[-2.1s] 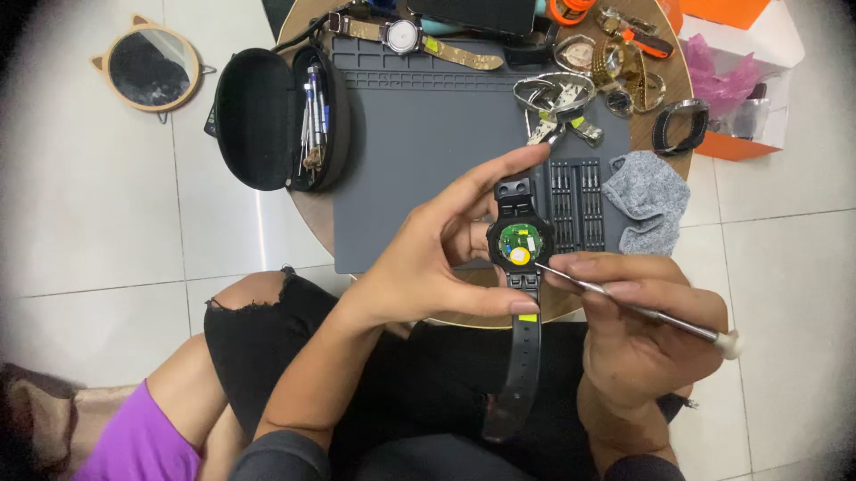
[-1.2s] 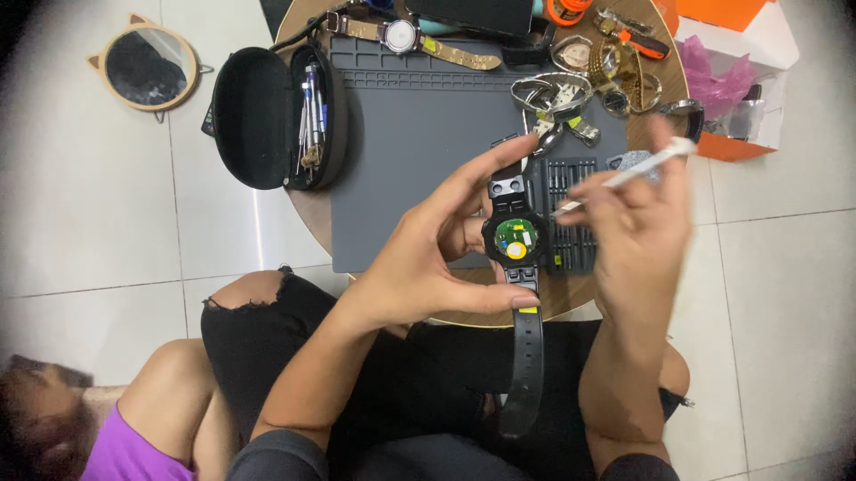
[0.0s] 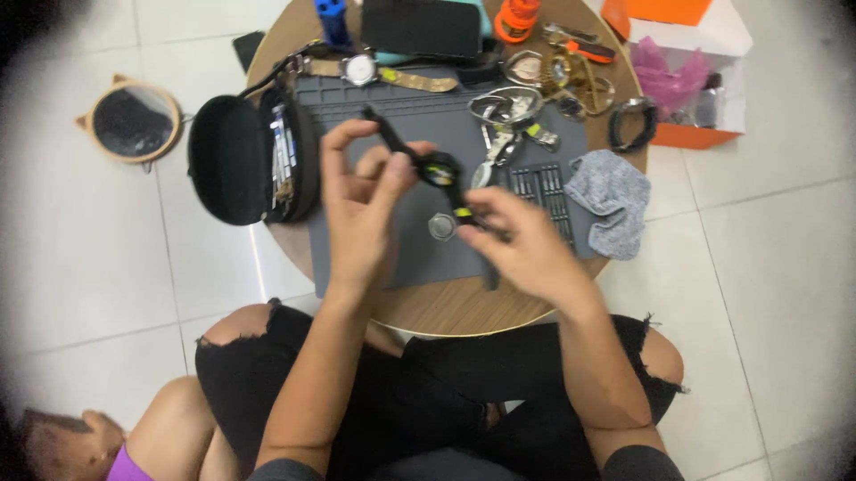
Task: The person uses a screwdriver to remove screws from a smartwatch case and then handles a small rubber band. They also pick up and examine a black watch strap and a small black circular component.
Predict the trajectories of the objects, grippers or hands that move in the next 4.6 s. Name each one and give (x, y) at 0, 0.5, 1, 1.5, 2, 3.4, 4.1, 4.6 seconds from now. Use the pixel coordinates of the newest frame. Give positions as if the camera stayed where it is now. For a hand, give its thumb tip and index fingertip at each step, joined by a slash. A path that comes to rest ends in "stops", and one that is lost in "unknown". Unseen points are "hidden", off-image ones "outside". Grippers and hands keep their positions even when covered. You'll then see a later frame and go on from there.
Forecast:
black smartwatch with open back: (437, 171) (405, 180) (456, 194) (465, 212) (481, 243) (455, 185) (455, 221) (474, 269)
silver screwdriver with white cap: (490, 228) (455, 190) (447, 188) (440, 187) (432, 185) stops
gray cloth: (610, 200) (610, 200) (607, 188) (578, 197) (499, 205) (594, 197) stops
left hand: (402, 157)/(373, 129) (427, 174)/(387, 108) (480, 229)/(448, 116) (484, 257)/(460, 135) (501, 283)/(506, 173) (490, 238)/(434, 115) (462, 281)/(438, 150) (446, 291)/(447, 200)
right hand: (460, 234)/(463, 198) (469, 206)/(451, 174) (594, 192)/(597, 177) (567, 174)/(588, 164) (503, 204)/(501, 205) (477, 250)/(475, 224) (474, 299)/(470, 278) (501, 349)/(506, 332)

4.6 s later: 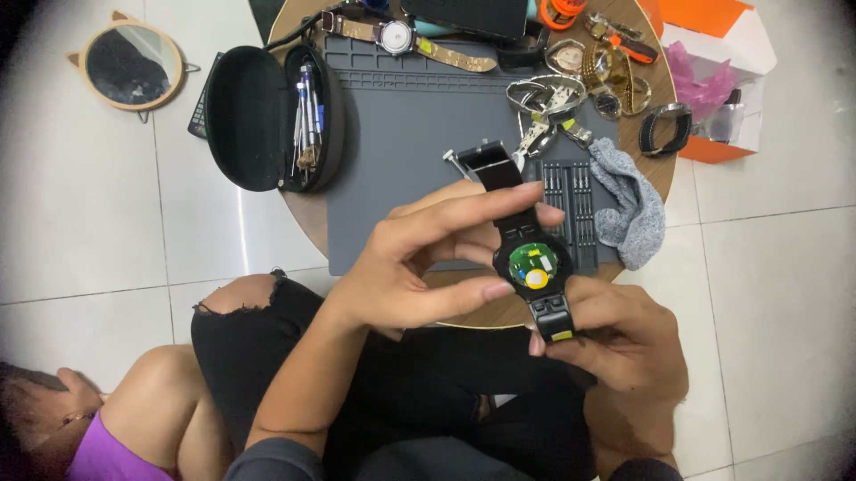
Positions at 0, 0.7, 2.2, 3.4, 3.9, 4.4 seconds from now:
black smartwatch with open back: (532, 265) (442, 120) (508, 187) (530, 214) stops
silver screwdriver with white cap: (460, 167) hidden (596, 163) (599, 239) (563, 250) (555, 246)
left hand: (508, 286)/(526, 188) (440, 145)/(413, 60) (530, 255)/(515, 121) (560, 276)/(553, 142) (553, 253)/(549, 141) (543, 238)/(541, 144)
right hand: (544, 350)/(552, 333) (514, 208)/(512, 189) (566, 186)/(581, 162) (556, 243)/(665, 247) (539, 251)/(595, 271) (534, 238)/(568, 256)

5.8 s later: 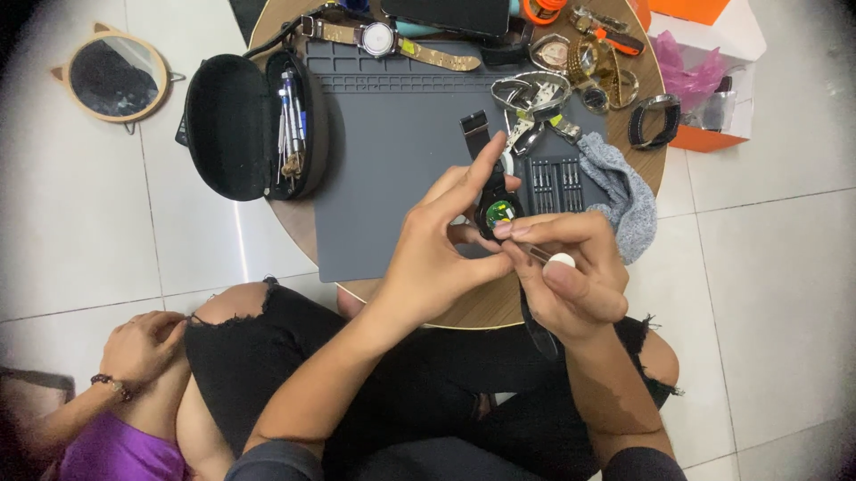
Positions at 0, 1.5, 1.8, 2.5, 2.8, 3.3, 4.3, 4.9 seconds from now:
silver screwdriver with white cap: (535, 251) (532, 243) (539, 240) (541, 234) stops
right hand: (515, 241)/(553, 275) (510, 242)/(535, 258) (514, 240)/(547, 253) (513, 234)/(561, 242) (512, 240)/(554, 245) (513, 237)/(557, 240) (510, 243)/(559, 248) (518, 237)/(551, 236)

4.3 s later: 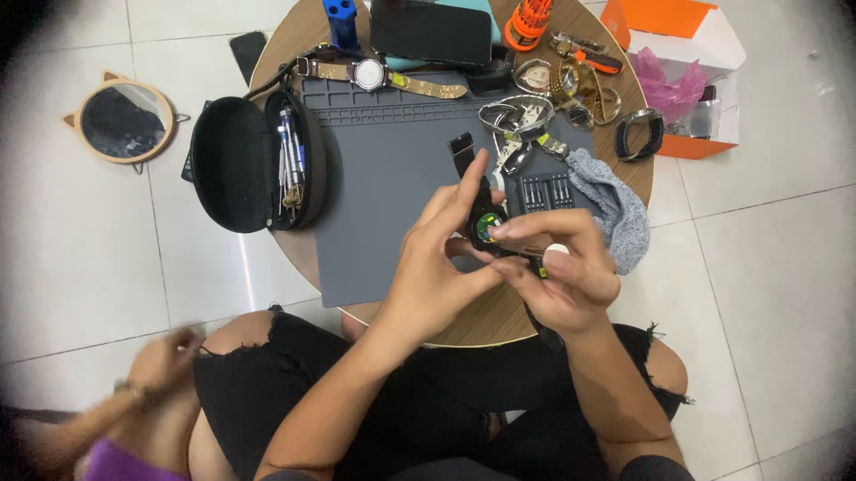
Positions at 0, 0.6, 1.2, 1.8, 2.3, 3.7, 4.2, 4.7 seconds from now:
black smartwatch with open back: (488, 227) (490, 226) (492, 228) (489, 228) (492, 228) (473, 215) (460, 202) (458, 202)
silver screwdriver with white cap: (527, 249) (525, 245) (532, 246) (531, 247) (534, 244) (517, 214) (499, 190) (506, 183)
left hand: (513, 265)/(480, 153) (514, 261)/(482, 153) (521, 265)/(485, 153) (516, 262)/(483, 151) (522, 266)/(485, 152) (499, 249)/(468, 141) (491, 226)/(455, 136) (490, 229)/(453, 133)
right hand: (500, 258)/(542, 261) (508, 252)/(535, 249) (509, 255)/(554, 254) (509, 250)/(551, 252) (510, 254)/(557, 249) (498, 232)/(557, 195) (482, 205)/(532, 157) (489, 200)/(552, 150)

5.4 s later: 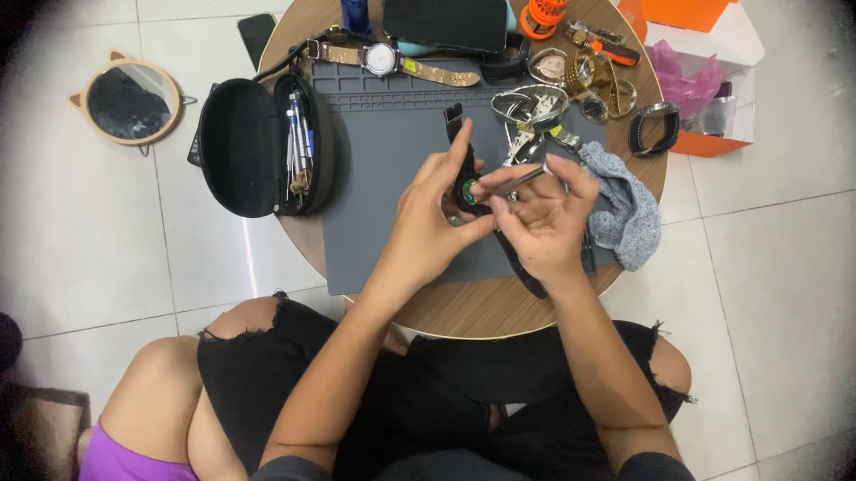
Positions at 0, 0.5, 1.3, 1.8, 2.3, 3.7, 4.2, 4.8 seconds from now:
black smartwatch with open back: (469, 192) (471, 193) (472, 192) (469, 195) (277, 208) (264, 216) (370, 236) (461, 214)
silver screwdriver with white cap: (514, 182) (514, 182) (521, 177) (532, 167) (462, 84) (384, 133) (415, 100) (541, 190)
left hand: (498, 221)/(467, 123) (499, 221)/(467, 122) (501, 222)/(468, 122) (494, 226)/(470, 129) (307, 240)/(244, 126) (299, 249)/(233, 129) (395, 275)/(380, 166) (481, 250)/(457, 145)
right hand: (493, 204)/(556, 152) (499, 197)/(557, 150) (504, 191)/(571, 143) (510, 182)/(591, 127) (432, 106)/(502, 39) (358, 135)/(356, 131) (388, 104)/(395, 109) (509, 186)/(621, 145)

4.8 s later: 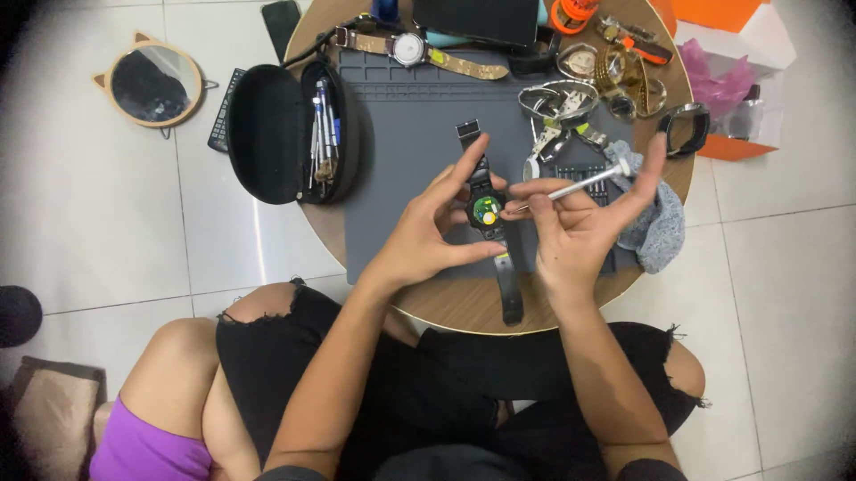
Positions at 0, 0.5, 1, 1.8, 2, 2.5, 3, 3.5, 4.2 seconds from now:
black smartwatch with open back: (486, 211) (494, 219) (492, 224) (490, 226) (491, 229) (494, 217) (480, 225) stops
silver screwdriver with white cap: (568, 190) (560, 212) (543, 211) (537, 219) (533, 220) (523, 204) (499, 202) stops
left hand: (504, 248)/(485, 141) (509, 259)/(493, 148) (511, 258)/(496, 151) (510, 259)/(498, 153) (509, 268)/(496, 157) (512, 255)/(503, 153) (498, 254)/(484, 158) stops
right hand: (536, 184)/(655, 147) (541, 212)/(611, 207) (523, 209)/(590, 208) (515, 215)/(574, 214) (511, 220)/(568, 203) (503, 206)/(522, 193) (482, 208)/(497, 192) (488, 208)/(501, 188) (489, 208)/(506, 189)

